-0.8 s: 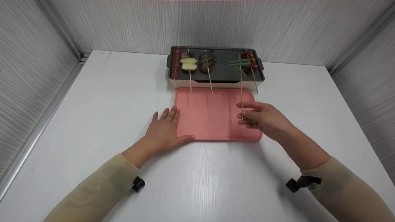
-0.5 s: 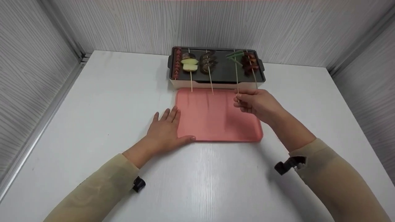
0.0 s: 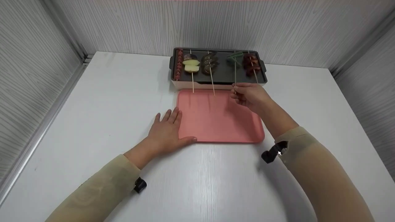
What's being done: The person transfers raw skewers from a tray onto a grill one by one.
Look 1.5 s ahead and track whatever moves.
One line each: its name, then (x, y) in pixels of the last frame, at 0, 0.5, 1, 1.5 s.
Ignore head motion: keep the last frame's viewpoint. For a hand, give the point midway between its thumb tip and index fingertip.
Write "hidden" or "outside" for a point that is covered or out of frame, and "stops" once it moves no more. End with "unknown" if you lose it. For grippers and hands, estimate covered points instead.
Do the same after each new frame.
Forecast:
right hand: (231, 84) (229, 86) (238, 92) (258, 108)

